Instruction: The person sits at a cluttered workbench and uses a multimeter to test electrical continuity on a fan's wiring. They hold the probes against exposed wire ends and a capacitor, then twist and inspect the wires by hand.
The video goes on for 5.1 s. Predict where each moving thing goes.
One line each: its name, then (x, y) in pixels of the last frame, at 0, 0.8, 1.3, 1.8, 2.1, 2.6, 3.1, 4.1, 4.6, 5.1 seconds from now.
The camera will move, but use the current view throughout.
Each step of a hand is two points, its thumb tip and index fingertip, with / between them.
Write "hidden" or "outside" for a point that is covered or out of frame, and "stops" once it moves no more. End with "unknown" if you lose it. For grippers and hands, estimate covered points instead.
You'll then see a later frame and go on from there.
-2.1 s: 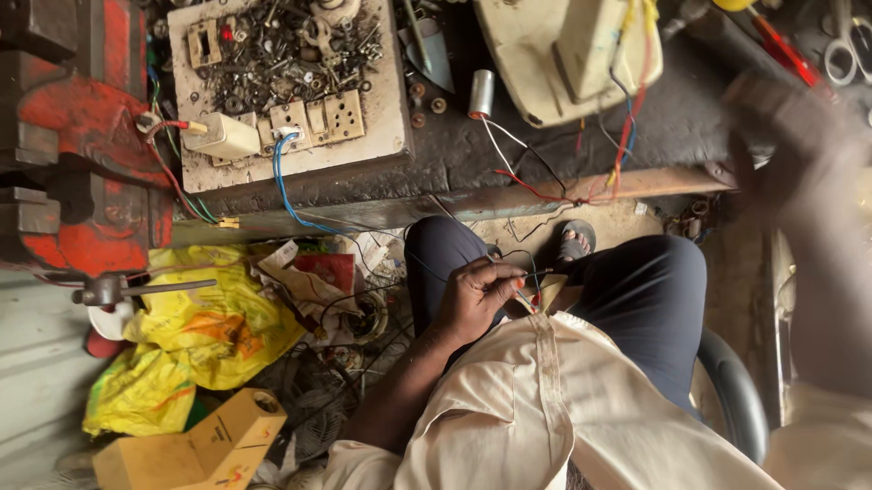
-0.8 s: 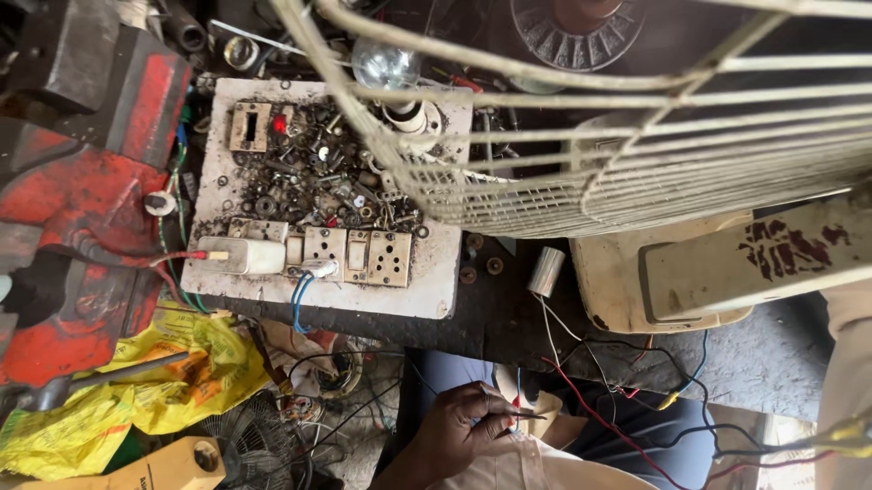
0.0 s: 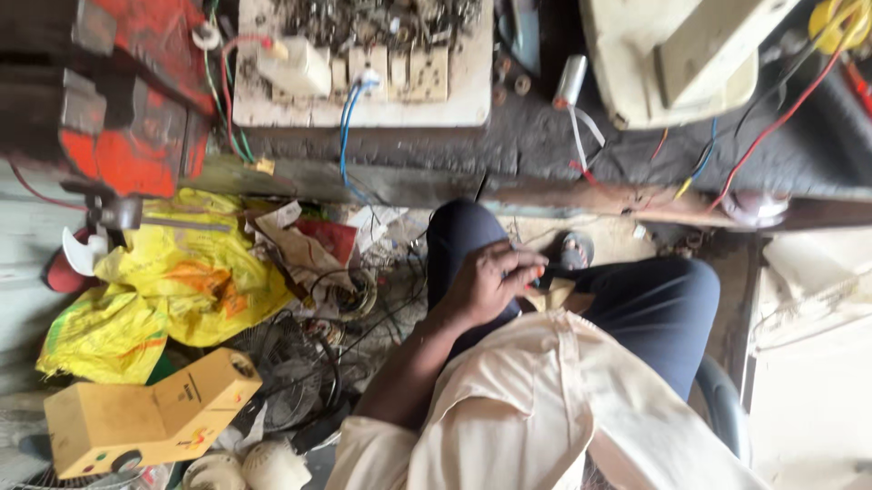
blue-tipped test probe: (534, 267) (529, 286) (534, 284) (547, 270) (583, 269) (574, 226) (564, 178) (562, 173) (580, 174) (568, 168)
blue-tipped test probe with red tape flag: hidden (517, 299) (519, 299) (548, 286) (599, 277) (664, 264) (708, 203) (659, 171) (687, 168) (673, 169)
left hand: (538, 270)/(540, 261) (527, 290)/(531, 283) (529, 287)/(533, 281) (556, 275)/(556, 266) (591, 273)/(592, 263) (563, 263)/(563, 251) (556, 191)/(553, 176) (550, 184)/(554, 171) (567, 181)/(575, 170) (559, 176)/(565, 166)
right hand: (751, 208)/(785, 163) (734, 456)/(732, 461) (743, 456)/(734, 452) (668, 325)/(680, 306) (580, 283)/(588, 272) (675, 285)/(679, 281) (726, 222)/(730, 214) (675, 187)/(672, 176) (690, 187)/(700, 180) (677, 189)/(694, 170)

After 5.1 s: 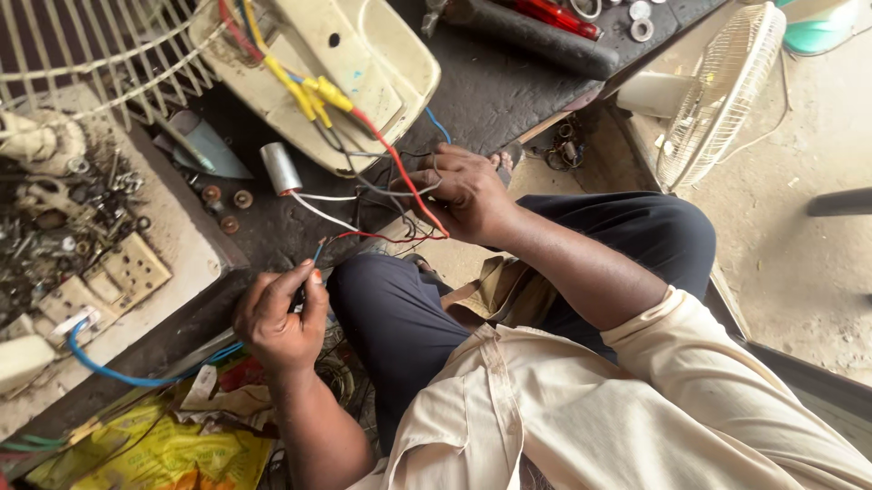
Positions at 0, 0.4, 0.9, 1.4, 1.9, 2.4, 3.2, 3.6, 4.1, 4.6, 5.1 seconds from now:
right hand: (412, 202)/(404, 184) (423, 204)/(418, 195) (404, 194)/(400, 190) (399, 198)/(397, 193) stops

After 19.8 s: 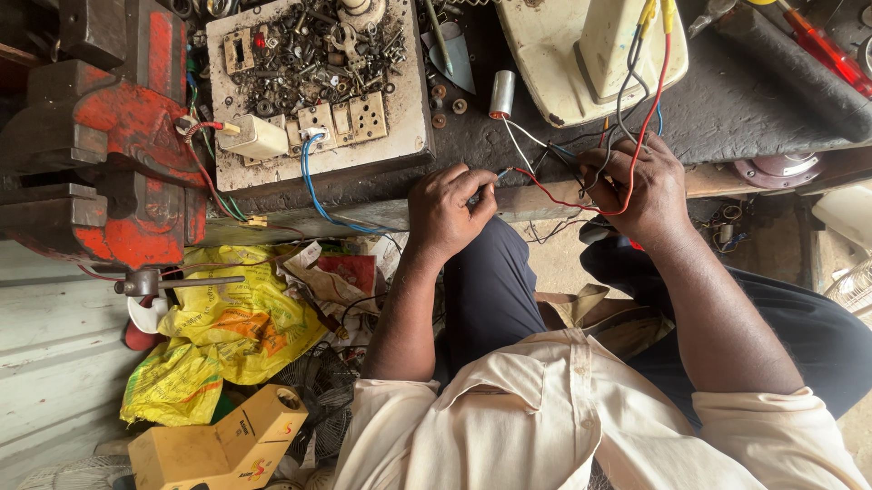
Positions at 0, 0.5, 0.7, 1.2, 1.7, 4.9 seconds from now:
blue-tipped test probe: (499, 177) (498, 176) (497, 175) (456, 205) (274, 135) hidden
blue-tipped test probe with red tape flag: (576, 159) (576, 158) (576, 157) (634, 137) (713, 246) (570, 284)
left hand: (488, 184)/(488, 179) (488, 184)/(488, 178) (486, 185)/(487, 180) (456, 215)/(447, 195) (276, 150)/(270, 153) unknown
right hand: (584, 172)/(584, 159) (584, 174)/(585, 160) (590, 175)/(586, 160) (617, 170)/(620, 155) (712, 267)/(703, 267) (581, 300)/(582, 294)

